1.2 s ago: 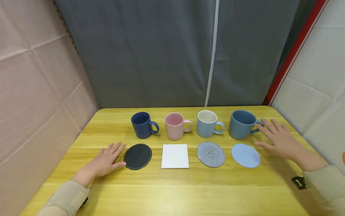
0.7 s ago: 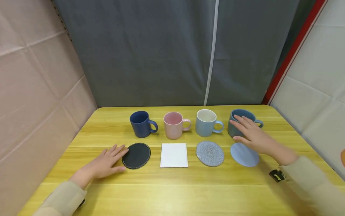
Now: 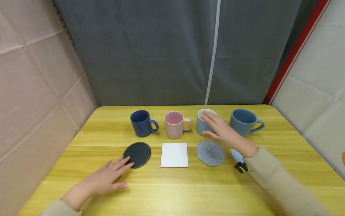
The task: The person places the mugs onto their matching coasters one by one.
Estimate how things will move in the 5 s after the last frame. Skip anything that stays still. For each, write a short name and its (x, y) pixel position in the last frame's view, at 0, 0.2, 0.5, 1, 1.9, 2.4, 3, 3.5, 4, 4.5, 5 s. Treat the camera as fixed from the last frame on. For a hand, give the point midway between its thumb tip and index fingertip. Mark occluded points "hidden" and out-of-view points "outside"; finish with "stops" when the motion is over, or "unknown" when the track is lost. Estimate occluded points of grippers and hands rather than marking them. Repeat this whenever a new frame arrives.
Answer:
right hand: (202, 125) (197, 124) (192, 124) (180, 125) (153, 127) (149, 120) (150, 121) (151, 122) (150, 126) stops

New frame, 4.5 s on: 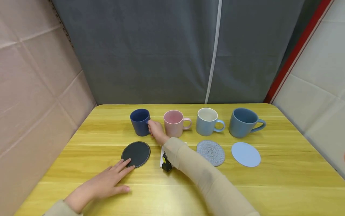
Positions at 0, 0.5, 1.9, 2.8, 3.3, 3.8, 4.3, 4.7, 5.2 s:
dark navy blue mug: (141, 122) (141, 123) (138, 129) (137, 134) (137, 136) (135, 138) (134, 141) stops
right hand: (148, 127) (149, 127) (149, 132) (150, 137) (149, 139) (148, 142) (147, 144) (146, 145) (146, 147)

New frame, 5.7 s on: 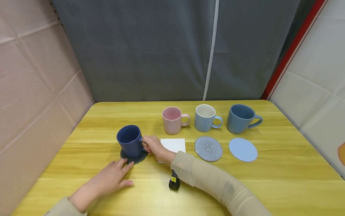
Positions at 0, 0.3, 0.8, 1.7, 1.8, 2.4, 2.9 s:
right hand: (143, 145) (143, 146) (142, 147) (142, 147) (141, 148) (155, 126) (177, 109)

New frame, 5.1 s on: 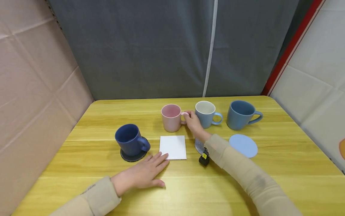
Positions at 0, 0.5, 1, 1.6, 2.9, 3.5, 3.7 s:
right hand: (184, 114) (182, 119) (182, 120) (182, 121) (185, 121) (186, 124) (186, 125)

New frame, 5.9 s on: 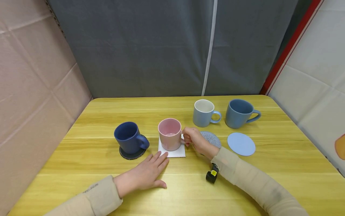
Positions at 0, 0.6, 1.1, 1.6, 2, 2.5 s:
left hand: (168, 174) (167, 174) (168, 173) (169, 173) (173, 175) (182, 173)
right hand: (186, 136) (187, 137) (186, 137) (185, 135) (200, 121) (216, 110)

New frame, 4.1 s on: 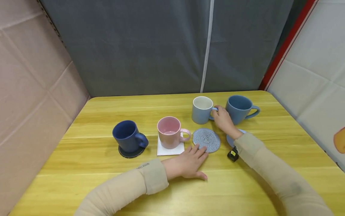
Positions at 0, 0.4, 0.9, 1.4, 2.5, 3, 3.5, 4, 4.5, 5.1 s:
light blue mug with white interior: (202, 110) (202, 110) (201, 111) (202, 111) (204, 114) (206, 117) (208, 121) (208, 124) (209, 127) (209, 130)
right hand: (215, 107) (214, 112) (215, 115) (216, 115) (220, 119) (223, 122) (225, 126) (227, 129) (228, 132) (228, 134)

